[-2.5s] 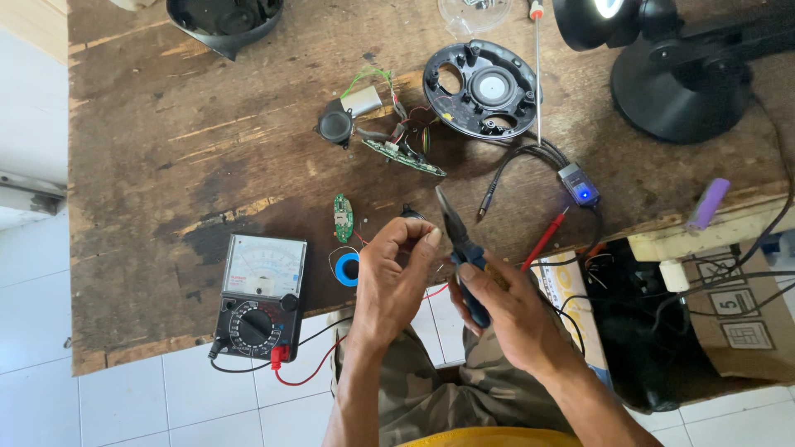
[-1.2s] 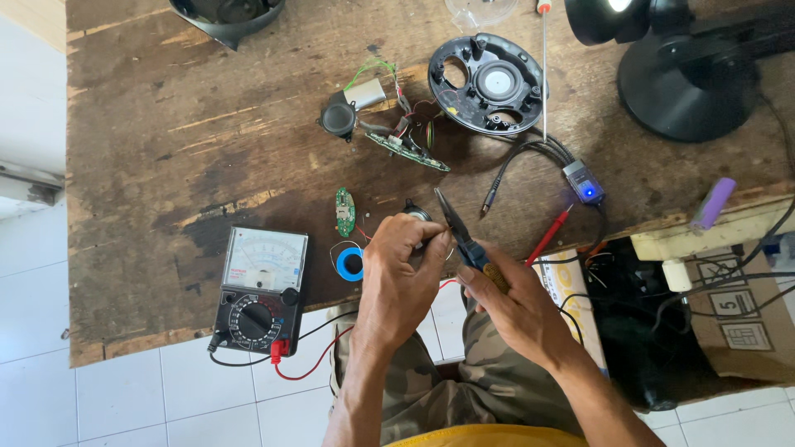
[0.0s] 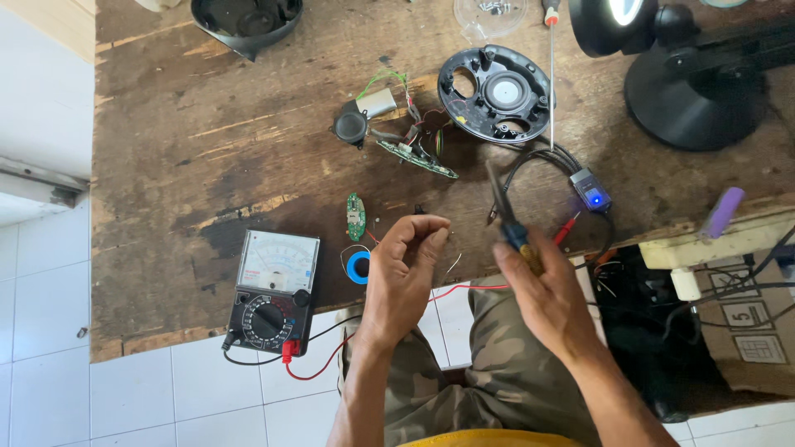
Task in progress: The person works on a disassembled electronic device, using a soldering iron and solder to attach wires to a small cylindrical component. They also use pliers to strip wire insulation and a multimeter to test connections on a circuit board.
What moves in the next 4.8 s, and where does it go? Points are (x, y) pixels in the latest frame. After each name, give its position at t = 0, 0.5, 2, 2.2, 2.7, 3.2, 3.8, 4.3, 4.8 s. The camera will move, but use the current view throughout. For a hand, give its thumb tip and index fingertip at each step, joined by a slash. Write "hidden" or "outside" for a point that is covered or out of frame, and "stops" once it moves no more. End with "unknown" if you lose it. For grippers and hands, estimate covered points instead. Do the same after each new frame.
needle-nose pliers with blue and yellow handles: (514, 231) (658, 173) (621, 165) stops
small round speaker with loose grey-sleeved wire: (421, 222) (427, 233) (418, 232) (419, 232) (420, 232) (431, 235) stops
black analog multimeter: (273, 292) (273, 292) (273, 292) (273, 292) (273, 292) (266, 289) (227, 284) stops
small oval green circuit board: (355, 216) (355, 216) (355, 216) (355, 216) (355, 216) (343, 205) (301, 184) stops
left hand: (442, 234)/(447, 229) (417, 228)/(422, 219) (440, 275)/(439, 277) (430, 281)/(428, 280) (411, 276)/(412, 279) (360, 243)/(353, 225) (319, 215)/(295, 191) (444, 244)/(427, 213) (441, 247)/(427, 223)
right hand: (502, 248)/(501, 254) (632, 186)/(651, 167) (468, 281)/(461, 241) (432, 290)/(426, 266) (444, 278)/(440, 272) (490, 226)/(484, 222) (487, 221)/(492, 200) (445, 265)/(450, 228) (441, 263)/(439, 252)

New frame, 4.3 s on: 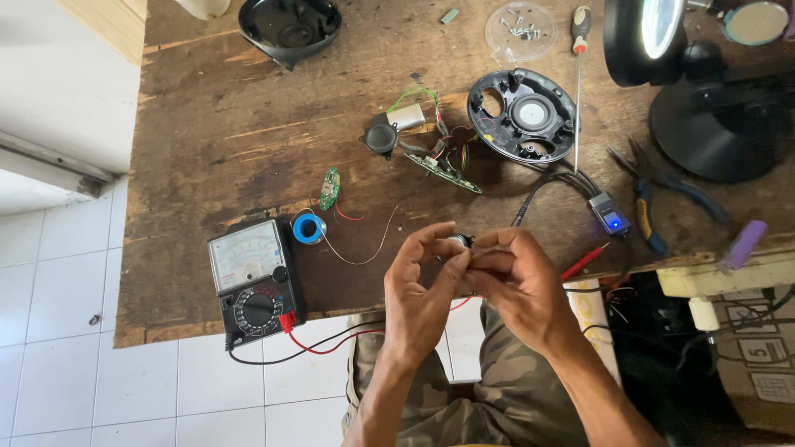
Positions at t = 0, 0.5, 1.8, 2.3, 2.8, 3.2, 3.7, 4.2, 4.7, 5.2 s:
small round speaker with loose grey-sleeved wire: (456, 246) (456, 246) (452, 248) (451, 250) (444, 257) stops
large green circuit board with wired battery and speaker: (442, 173) (442, 173) (423, 199) stops
left hand: (468, 257)/(453, 226) (463, 260)/(450, 235) (417, 218)/(400, 187) (423, 219)/(398, 186) (427, 208)/(405, 176) (428, 219)/(402, 176) (428, 210)/(408, 185) (432, 210)/(415, 182) (432, 211)/(416, 182) (425, 209)/(408, 172)
right hand: (466, 278)/(473, 242) (463, 275)/(461, 264) (486, 221)/(486, 197) (461, 223)/(464, 204) (432, 235)/(451, 199) (443, 230)/(456, 195) (449, 233)/(455, 198) (454, 221)/(456, 199) (447, 221)/(439, 192) (446, 219)/(448, 186)

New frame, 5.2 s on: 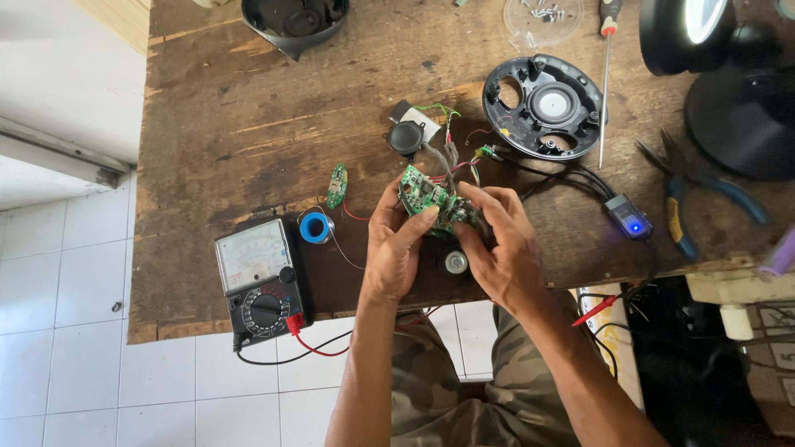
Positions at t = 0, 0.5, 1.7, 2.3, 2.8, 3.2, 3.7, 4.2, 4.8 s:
small round speaker with loose grey-sleeved wire: (456, 262) (459, 258) (490, 248) hidden hidden hidden (430, 233) (402, 230) (410, 224)
large green circuit board with wired battery and speaker: (434, 200) (433, 204) (504, 188) (527, 178) (517, 185) (500, 192) (494, 193) (472, 201) (485, 191)
left hand: (436, 209)/(418, 169) (429, 202)/(420, 172) (539, 264)/(476, 195) (431, 216)/(426, 201) (447, 223)/(459, 200) (487, 240)/(488, 210) (498, 242)/(496, 216) (464, 229)/(463, 210) (481, 225)/(476, 205)
right hand: (459, 221)/(461, 186) (430, 249)/(463, 202) (518, 189)/(533, 158) (527, 202)/(544, 165) (537, 206)/(541, 182) (542, 192)/(522, 165) (537, 192)/(517, 170) (504, 194)/(498, 169) (503, 209)/(518, 187)

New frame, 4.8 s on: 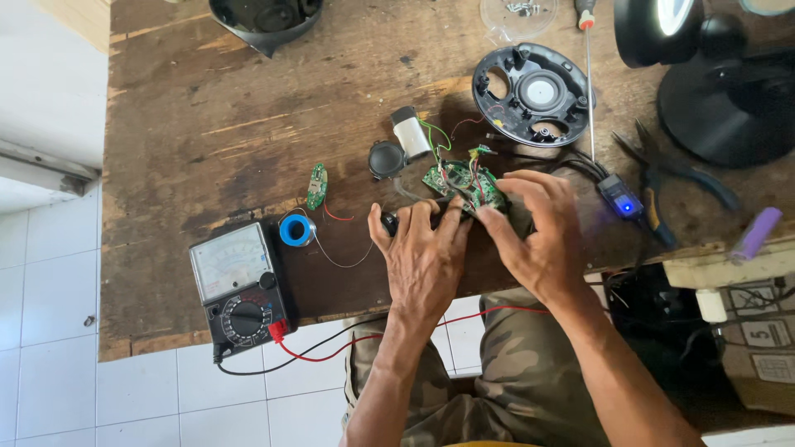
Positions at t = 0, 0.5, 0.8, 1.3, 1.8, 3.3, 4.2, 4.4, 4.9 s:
large green circuit board with wired battery and speaker: (466, 187) (471, 179) (475, 175) (473, 177) (477, 175) (486, 168) (490, 206) (474, 195) (464, 198)
left hand: (462, 222)/(457, 202) (487, 217)/(472, 196) (490, 216)/(478, 192) (490, 220)/(474, 197) (497, 228)/(479, 203) (497, 233)/(476, 195) (439, 215)/(456, 197) (437, 219)/(450, 204) (397, 230)/(391, 202)
right hand: (484, 204)/(498, 182) (484, 202)/(498, 203) (490, 198)/(505, 202) (484, 202)/(502, 206) (492, 181)/(496, 184) (491, 197)/(503, 204) (487, 233)/(518, 205) (508, 225)/(521, 196) (484, 237)/(487, 188)

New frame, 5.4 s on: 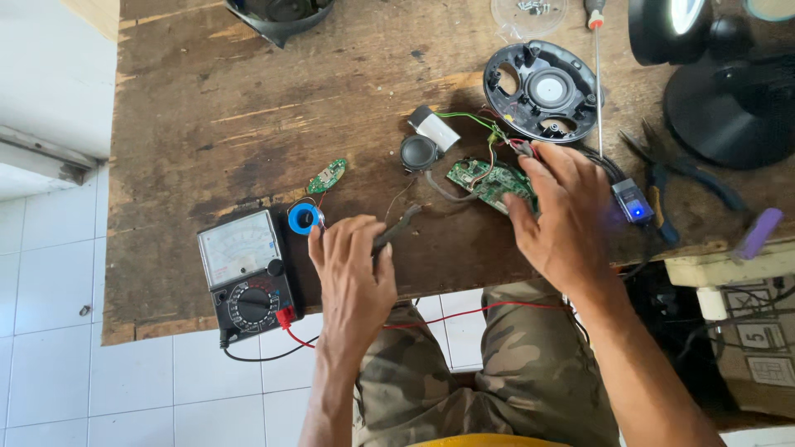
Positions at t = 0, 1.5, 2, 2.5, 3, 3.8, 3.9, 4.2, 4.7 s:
small round speaker with loose grey-sleeved wire: hidden (383, 251) (368, 248) (361, 242) (359, 243) (363, 243) (364, 243) (355, 239) (359, 226)
large green circuit board with wired battery and speaker: (493, 184) (488, 197) (459, 201) (456, 201) (455, 202) (452, 202) (450, 203) (454, 201) (465, 196)
left hand: (390, 248)/(385, 226) (451, 219)/(456, 224) (433, 205)/(442, 203) (429, 208)/(437, 207) (427, 209)/(436, 207) (438, 214)/(447, 214) (436, 216)/(446, 217) (435, 219)/(419, 200) (458, 219)/(423, 179)
right hand: (504, 197)/(515, 164) (491, 230)/(508, 179) (458, 245)/(474, 212) (447, 248)/(471, 220) (452, 246)/(472, 214) (455, 250)/(469, 201) (460, 248)/(469, 199) (481, 239)/(475, 183) (493, 221)/(471, 177)

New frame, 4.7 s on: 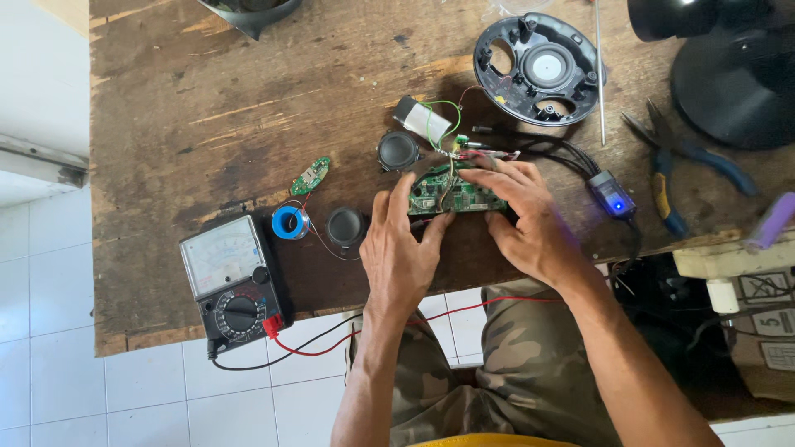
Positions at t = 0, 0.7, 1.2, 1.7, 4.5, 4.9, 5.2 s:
large green circuit board with wired battery and speaker: (456, 191) (451, 189) (452, 189) (449, 190) (438, 199) stops
blue solder spool: (289, 222) (289, 222) (289, 222) (289, 222) (215, 317) (364, 350) (498, 442)
left hand: (450, 216)/(411, 174) (447, 216)/(408, 183) (446, 216)/(408, 180) (445, 215)/(409, 182) (217, 320)/(207, 283) (372, 363)/(382, 313) outside/(512, 380)
right hand: (487, 217)/(460, 171) (502, 196)/(496, 182) (506, 191)/(508, 182) (506, 181)/(501, 174) unknown

